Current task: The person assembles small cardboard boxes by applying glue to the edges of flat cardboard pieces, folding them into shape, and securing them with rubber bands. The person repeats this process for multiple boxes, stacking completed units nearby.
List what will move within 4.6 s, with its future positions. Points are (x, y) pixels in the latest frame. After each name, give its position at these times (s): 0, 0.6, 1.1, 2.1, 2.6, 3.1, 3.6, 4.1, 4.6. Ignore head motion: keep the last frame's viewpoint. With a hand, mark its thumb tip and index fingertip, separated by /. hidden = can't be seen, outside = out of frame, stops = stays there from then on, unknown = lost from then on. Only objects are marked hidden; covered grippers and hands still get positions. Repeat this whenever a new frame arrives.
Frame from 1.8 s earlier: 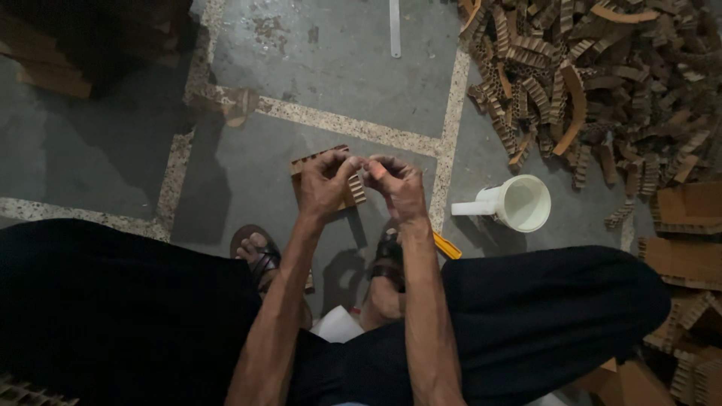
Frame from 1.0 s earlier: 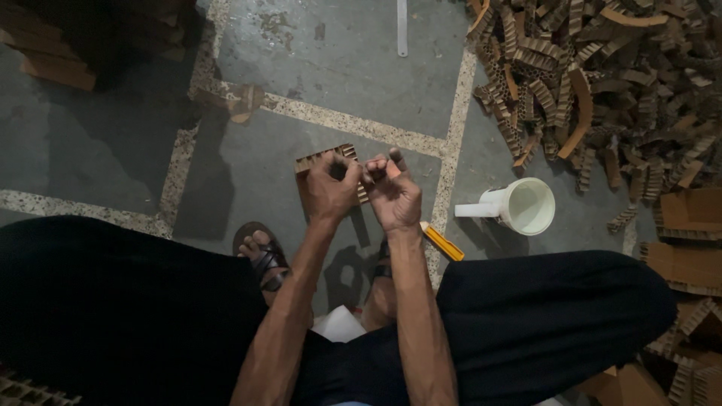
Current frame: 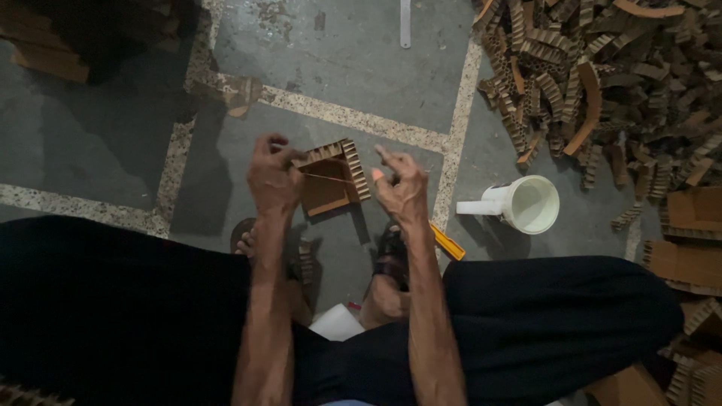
folded cardboard corner box: (331, 177) (327, 177) (331, 173) (349, 167) (320, 153) (328, 193) (348, 228) (337, 230) (331, 231)
thin rubber band: (334, 177) (327, 196) (331, 188) hidden hidden hidden (367, 236) stops
left hand: (290, 167)/(303, 154) (298, 183)/(294, 150) (277, 175)/(255, 172) (357, 174)/(326, 123) (360, 187)/(340, 159) (273, 176)/(300, 180) (333, 209)/(328, 199) (334, 213)/(325, 192) (333, 213)/(324, 195)
right hand: (375, 175)/(377, 153) (351, 206)/(371, 139) (352, 202)/(362, 155) (353, 197)/(370, 179) (338, 193)/(343, 183) (557, 256)/(504, 148) (564, 274)/(509, 138) (511, 277)/(484, 147) (505, 279)/(468, 141)

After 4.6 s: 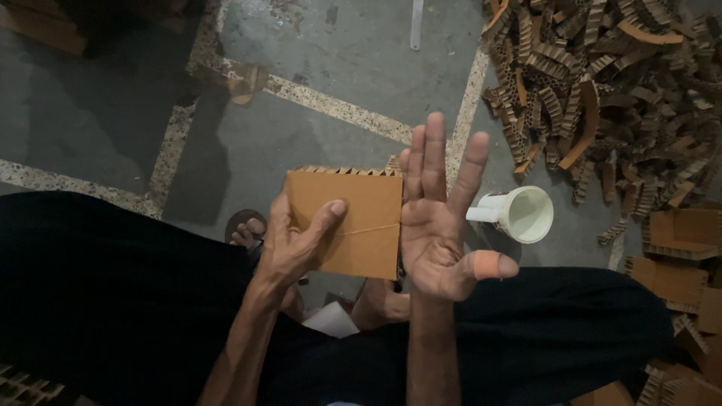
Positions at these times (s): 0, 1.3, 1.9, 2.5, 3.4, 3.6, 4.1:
folded cardboard corner box: (345, 221) (341, 220) (342, 219) (356, 207) (339, 191) (341, 184) (347, 193)
thin rubber band: (368, 229) (361, 228) (363, 226) (363, 208) (339, 198) (341, 193) (354, 204)
left hand: (341, 203)/(330, 184) (333, 204)/(324, 187) (334, 203)/(323, 183) (313, 185)/(332, 180) (304, 174)/(317, 166) (307, 172)/(319, 162) (317, 173)/(331, 165)
right hand: (519, 277)/(485, 140) (492, 260)/(464, 138) (479, 258)/(456, 143) (453, 272)/(440, 139) (361, 271)/(407, 156) (384, 271)/(413, 154) (379, 248)/(394, 133)

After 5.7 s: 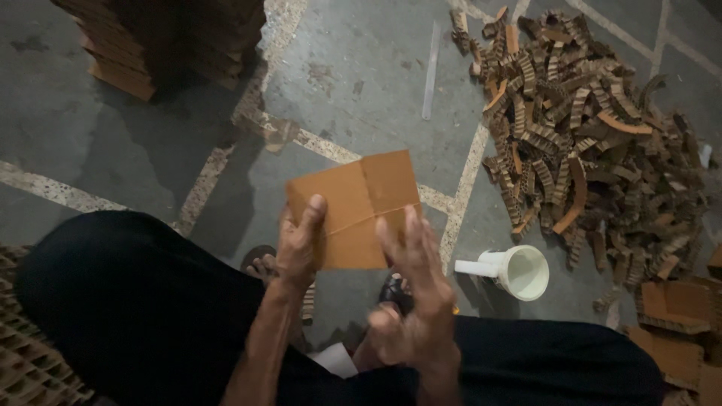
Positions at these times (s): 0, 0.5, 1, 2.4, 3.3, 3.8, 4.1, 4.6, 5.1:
folded cardboard corner box: (354, 211) (356, 212) (362, 228) (351, 214) (386, 262) (382, 261) (375, 251) (370, 243) (369, 241)
thin rubber band: (363, 219) (366, 221) (370, 240) (362, 224) (395, 279) (393, 278) (388, 268) (383, 261) (380, 263)
left hand: (312, 198)/(324, 187) (322, 203)/(331, 194) (339, 212)/(346, 200) (335, 204)/(339, 194) (380, 245)/(372, 224) (377, 246)/(368, 226) (367, 239)/(362, 230) (352, 228)/(352, 215) (348, 230)/(346, 214)
right hand: (378, 311)/(389, 224) (429, 302)/(436, 216) (411, 271)/(435, 184) (405, 264)/(403, 189) (466, 216)/(439, 178) (468, 218)/(437, 176) (468, 216)/(463, 173) (455, 216)/(455, 181) (454, 225)/(465, 173)

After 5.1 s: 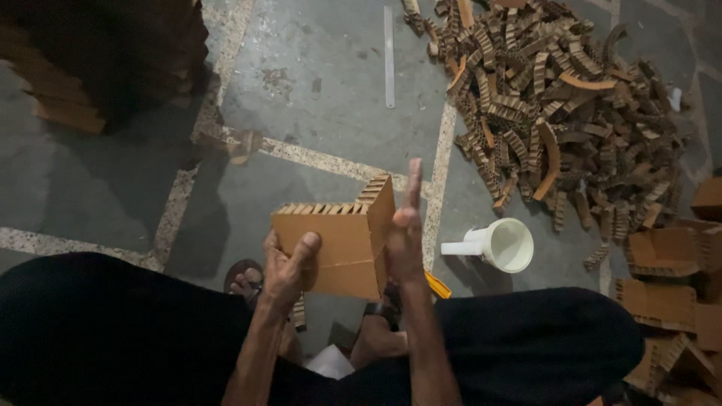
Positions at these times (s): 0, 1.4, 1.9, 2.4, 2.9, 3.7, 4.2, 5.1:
folded cardboard corner box: (336, 242) (337, 226) (315, 194) (466, 192) hidden hidden hidden hidden
stack of flat cardboard cutouts: hidden hidden hidden hidden hidden hidden (151, 58) (223, 182)
left hand: (310, 235)/(310, 219) (303, 219)/(303, 205) (291, 211)/(301, 210) (314, 217)/(325, 228) (150, 99)/(154, 106) outside (138, 123)/(121, 112) (173, 233)/(165, 256)
right hand: (409, 215)/(420, 159) (466, 265)/(471, 182) (333, 243)/(364, 199) (522, 216)/(512, 199) (521, 207)/(502, 186) (417, 200)/(406, 189) (414, 197)/(403, 190) (434, 244)/(434, 246)

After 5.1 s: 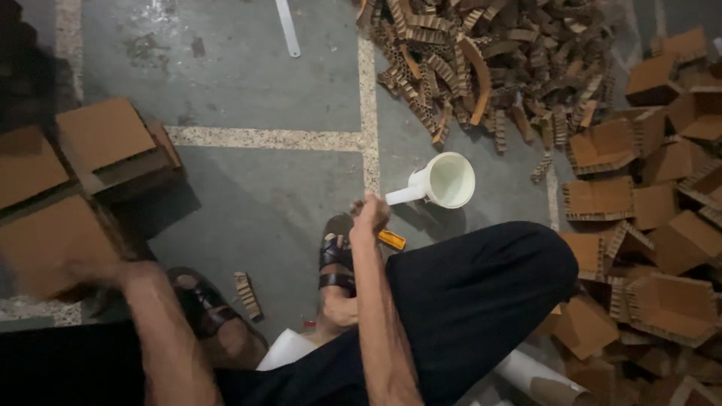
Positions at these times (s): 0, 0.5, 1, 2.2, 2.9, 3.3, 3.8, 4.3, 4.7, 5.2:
stack of flat cardboard cutouts: (79, 192) (107, 183) (145, 160) stops
flat three-panel cardboard cutout: hidden hidden (105, 215) (244, 178) (248, 180) stops
white foam glue applicator: (405, 196) (405, 196) (405, 169) (475, 174) (473, 164) (463, 161) (457, 165) (455, 167) (450, 169) (443, 173)
left hand: (62, 257)/(73, 280) (68, 221)/(75, 229) (155, 180)/(167, 176) (224, 199)/(201, 195) (225, 203)/(211, 201) (227, 202)/(213, 199) (226, 203)/(214, 202) (233, 205)/(211, 208) stops
right hand: (369, 190)/(371, 191) (396, 203)/(401, 208) (398, 187)/(402, 183) (500, 181)/(488, 181) (481, 168)/(485, 169) (462, 177)/(471, 156) (456, 182)/(461, 164) (447, 184)/(455, 169) (447, 190)/(451, 172) (438, 189)/(444, 175)

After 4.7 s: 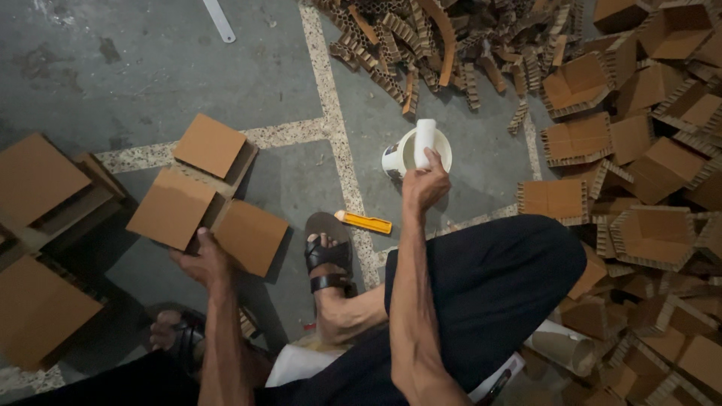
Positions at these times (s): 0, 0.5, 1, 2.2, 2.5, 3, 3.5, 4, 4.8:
flat three-panel cardboard cutout: (212, 195) (212, 195) (218, 198) (209, 191) (214, 183) (224, 168) (186, 163) (152, 153) (146, 144)
white foam glue applicator: (425, 143) (418, 149) (424, 167) (447, 146) (434, 156) (408, 154) (299, 162) (236, 166) (242, 174)
left hand: (204, 229)/(180, 235) (202, 228)/(178, 235) (208, 223)/(186, 223) (174, 216)/(172, 209) (178, 206)/(166, 193) (172, 201)/(180, 186) (179, 207)/(194, 180) (186, 208)/(199, 186) (182, 207)/(196, 187)
right hand: (425, 169)/(427, 149) (415, 170)/(419, 153) (423, 175)/(431, 161) (451, 143)/(461, 149) (446, 149)/(442, 163) (429, 150)/(417, 148) (314, 159)/(309, 136) (234, 176)/(250, 155) (234, 182)/(245, 165)

